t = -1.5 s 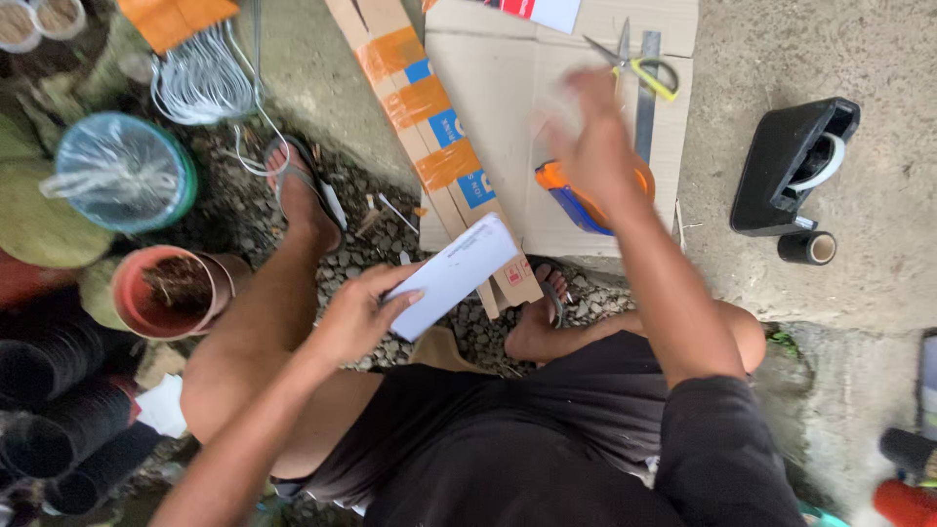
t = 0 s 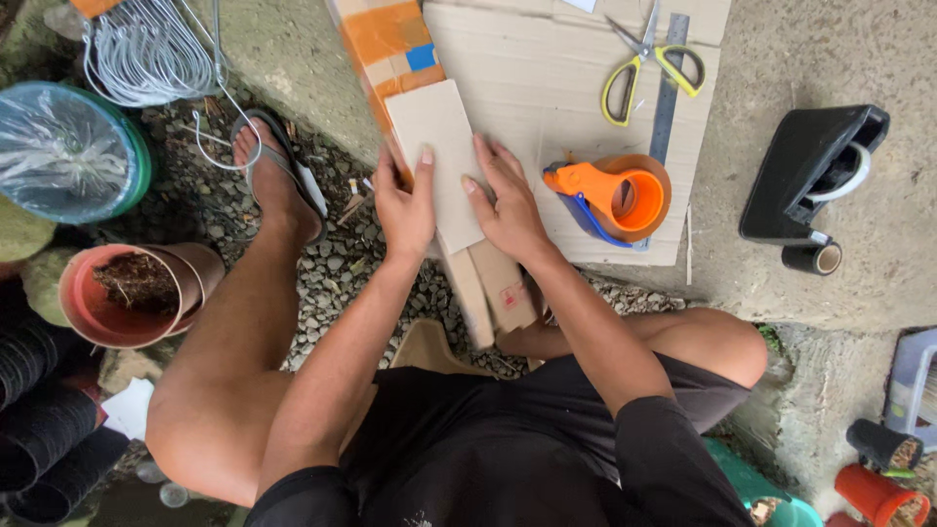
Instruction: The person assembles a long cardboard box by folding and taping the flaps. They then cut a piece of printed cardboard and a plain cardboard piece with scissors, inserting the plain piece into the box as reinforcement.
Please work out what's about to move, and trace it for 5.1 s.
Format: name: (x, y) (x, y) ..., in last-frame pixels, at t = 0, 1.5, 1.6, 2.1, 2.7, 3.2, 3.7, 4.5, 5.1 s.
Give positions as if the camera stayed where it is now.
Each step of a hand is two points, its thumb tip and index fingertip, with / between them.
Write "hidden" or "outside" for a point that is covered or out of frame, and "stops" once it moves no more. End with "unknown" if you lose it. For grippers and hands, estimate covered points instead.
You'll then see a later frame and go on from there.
long cardboard box with orange tape: (406, 76) (450, 323) (450, 314) (450, 265) (476, 348) (419, 262) (522, 267) (458, 275) (435, 319)
plain rectangular cardboard piece: (441, 164) (518, 414) (518, 403) (533, 366) (540, 372) (577, 312) outside (559, 340) (484, 423)
left hand: (428, 145)/(392, 130) (461, 486)/(446, 358) (465, 459)/(445, 355) (465, 428)/(438, 354) (490, 422)/(438, 354) outside (495, 365)/(473, 257) (465, 386)/(443, 320) (488, 464)/(451, 390)
right hand: (459, 174)/(471, 116) (537, 414)/(556, 341) (537, 407)/(554, 336) (552, 382)/(569, 362) (557, 388)/(572, 368) (612, 339)/(646, 314) outside (559, 383)/(601, 344) (503, 476)/(547, 392)

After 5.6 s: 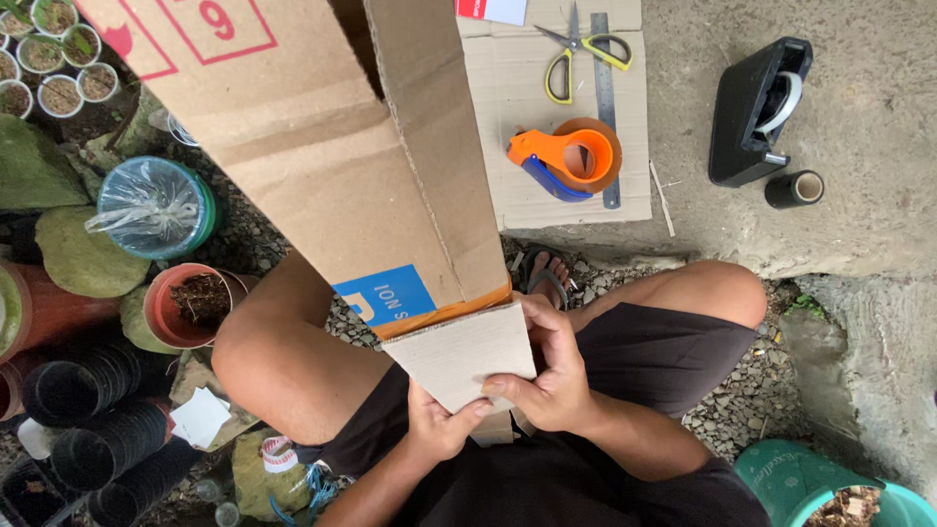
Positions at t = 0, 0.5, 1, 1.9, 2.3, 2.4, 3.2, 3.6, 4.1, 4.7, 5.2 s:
long cardboard box with orange tape: (395, 242) (423, 180) (440, 218) (417, 204) (417, 206) (415, 206) (429, 206) (441, 215) (473, 200) (366, 226) (340, 238)
plain rectangular cardboard piece: (466, 359) (450, 267) (440, 223) (457, 291) (458, 304) (455, 304) (446, 257) (455, 265) (496, 296) (418, 319) (402, 331)
left hand: (482, 403)/(456, 353) (474, 334)/(442, 288) (455, 284)/(428, 240) (439, 296)/(396, 240) (432, 293)/(414, 256) (428, 295)/(414, 259) (412, 248)/(409, 220) (425, 249)/(428, 228) (468, 281)/(454, 249) (370, 309)/(387, 263) (358, 327)/(383, 278)
right hand: (489, 388)/(518, 305) (473, 296)/(489, 232) (457, 239)/(473, 178) (476, 313)/(481, 248) (481, 328)/(490, 263) (478, 329)/(486, 268) (485, 263)/(484, 254) (492, 264)/(490, 257) (531, 296)/(519, 261) (460, 338)/(497, 286) (442, 349)/(482, 294)

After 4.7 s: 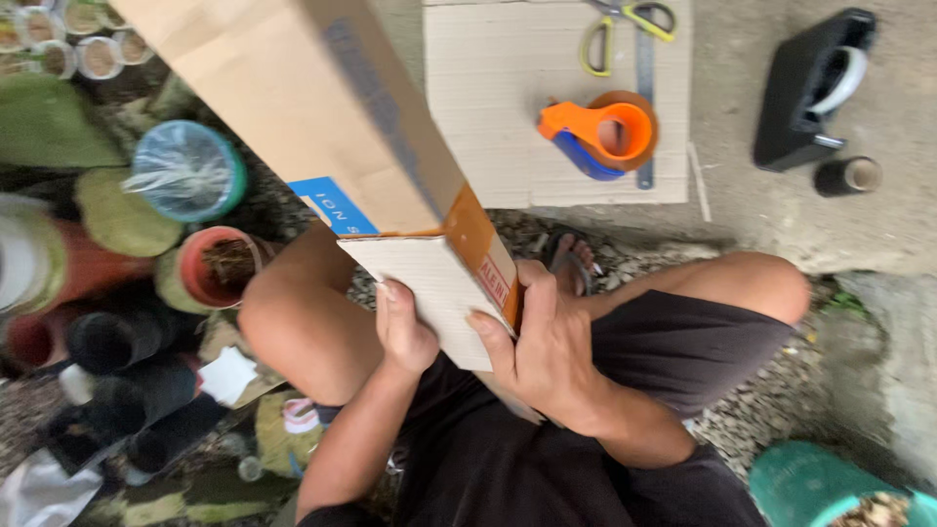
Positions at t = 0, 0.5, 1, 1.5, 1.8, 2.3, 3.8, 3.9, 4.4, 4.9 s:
long cardboard box with orange tape: (388, 198) (362, 209) (390, 202) (493, 181) (489, 185) (450, 192) (587, 82) (553, 82) (538, 153) (535, 128)
plain rectangular cardboard piece: (436, 296) (419, 307) (441, 291) (515, 263) (515, 266) (486, 278) (595, 170) (557, 193) (557, 240) (556, 235)
left hand: (389, 284)/(408, 238) (376, 301)/(403, 253) (412, 290)/(406, 244) (423, 286)/(451, 216) (496, 289)/(453, 224) (470, 293)/(435, 226) (539, 238)/(500, 164) (550, 247)/(509, 193) (489, 290)/(476, 222) (502, 285)/(484, 227)
right hand: (478, 318)/(519, 267) (459, 328)/(503, 274) (486, 296)/(503, 222) (554, 264)/(548, 215) (551, 268)/(547, 219) (526, 280)/(546, 212) (616, 286)/(599, 174) (634, 281)/(747, 130) (573, 250)/(589, 172) (569, 234)/(584, 159)

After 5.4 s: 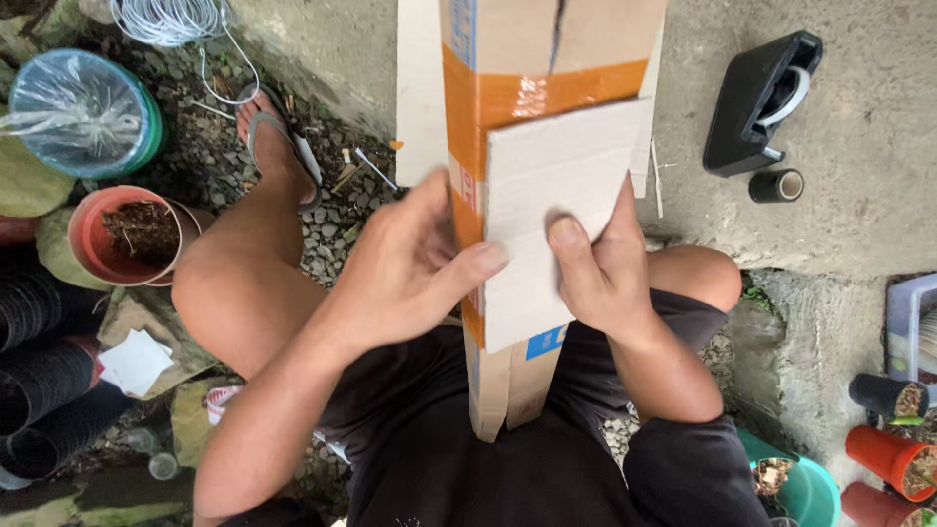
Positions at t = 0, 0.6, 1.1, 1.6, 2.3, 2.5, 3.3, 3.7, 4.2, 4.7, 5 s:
long cardboard box with orange tape: (534, 124) (479, 119) (374, 150) (295, 145) (306, 95) (312, 92) (348, 85) (314, 82) (290, 107) stops
plain rectangular cardboard piece: (553, 217) (483, 190) (334, 164) (258, 176) (285, 145) (285, 128) (320, 115) (292, 123) (270, 151) stops
yellow-handled scissors: (580, 48) (580, 48) (580, 48) (580, 48) outside outside (591, 82) (565, 241) (502, 283) (483, 291) (483, 290)
left hand: (490, 251)/(482, 201) (451, 180)/(435, 147) (299, 139)/(362, 109) (216, 152)/(281, 115) (272, 91)/(348, 73) (239, 81)/(339, 72) (267, 101)/(312, 78) (234, 123)/(284, 92) (226, 156)/(271, 115) stops
right hand: (561, 224)/(582, 154) (497, 188)/(545, 112) (506, 255)/(540, 151) (618, 122)/(626, 107) (568, 48)/outside (601, 30)/(628, 10) (619, 168)/(585, 127) (562, 311)/(576, 261) (507, 360)/(547, 311) (497, 379)/(536, 335) (493, 374)/(533, 334)

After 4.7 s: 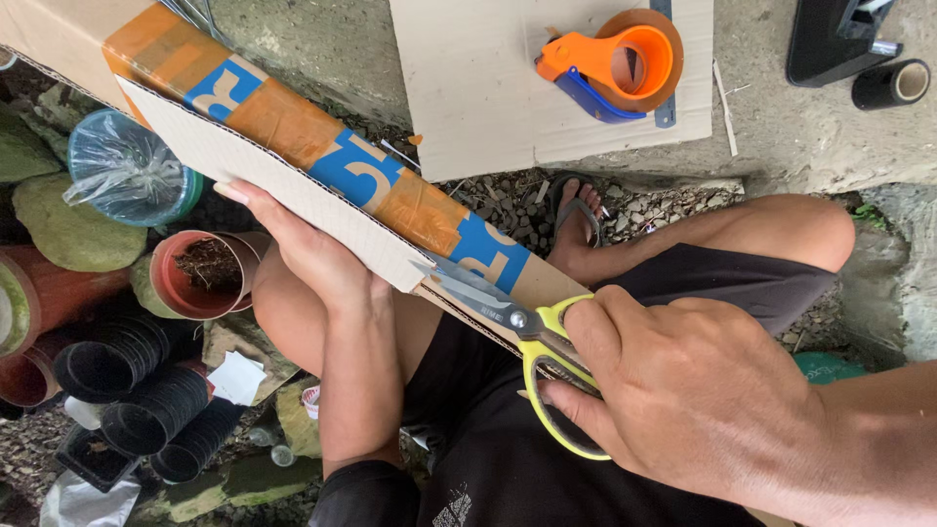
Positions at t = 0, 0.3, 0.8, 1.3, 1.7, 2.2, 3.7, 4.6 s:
long cardboard box with orange tape: (290, 139) (290, 139) (389, 36) (441, 1) outside stops
plain rectangular cardboard piece: (278, 183) (278, 183) (373, 79) outside (365, 3) (354, 151) (398, 217) (434, 234)
yellow-handled scissors: (521, 319) (520, 320) (565, 222) (539, 128) (569, 204) (610, 347) (607, 351) (624, 368)
left hand: (237, 202)/(276, 139) (242, 201)/(278, 140) (316, 67)/(350, 35) outside (432, 115)/(447, 95) (480, 284)/(495, 269) (469, 277)/(466, 257) (496, 293)/(497, 274)
right hand: (556, 393)/(594, 338) (551, 388)/(590, 338) (563, 252)/(588, 235) (520, 159)/(538, 152) (540, 243)/(559, 237) (568, 366)/(592, 341) (565, 372)/(593, 348) (570, 374)/(598, 354)

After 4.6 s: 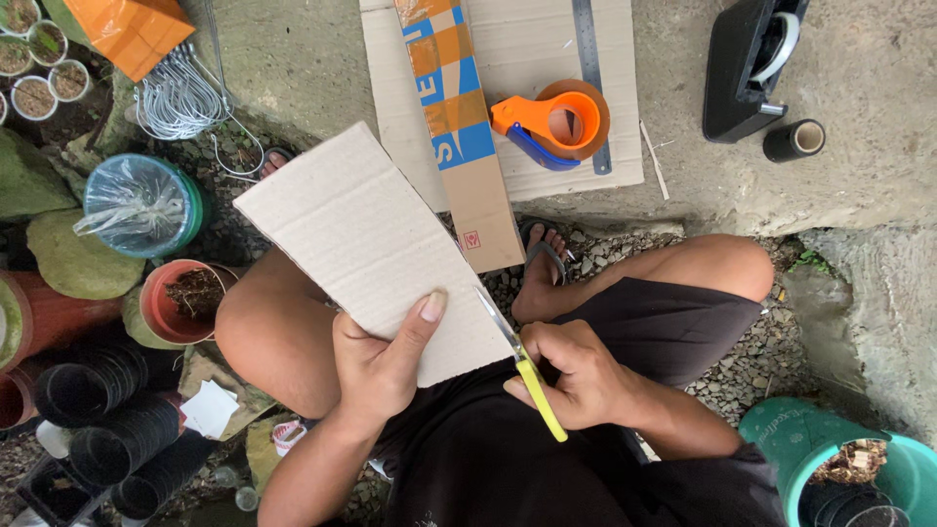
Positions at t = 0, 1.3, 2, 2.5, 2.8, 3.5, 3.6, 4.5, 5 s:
plain rectangular cardboard piece: (381, 252) (393, 264) (395, 269) (392, 277) (425, 295) (427, 305) (427, 304) (423, 290) (423, 307)
yellow-handled scissors: (520, 353) (521, 358) (562, 306) (538, 371) (523, 366) (511, 355) (510, 353) (506, 337) (509, 358)
left hand: (434, 304)/(438, 289) (443, 316)/(447, 301) (424, 312)/(432, 291) (432, 320)/(454, 286) (452, 336)/(465, 319) (451, 348)/(465, 338) (451, 346)/(465, 337) (425, 313)/(452, 308) (431, 340)/(452, 327)
right hand: (508, 387)/(534, 368) (505, 389)/(529, 371) (514, 346)/(529, 311) (573, 465)/(541, 382) (538, 456)/(518, 365) (511, 451)/(514, 366) (511, 444)/(512, 370) (506, 396)/(498, 364) (511, 412)/(516, 380)

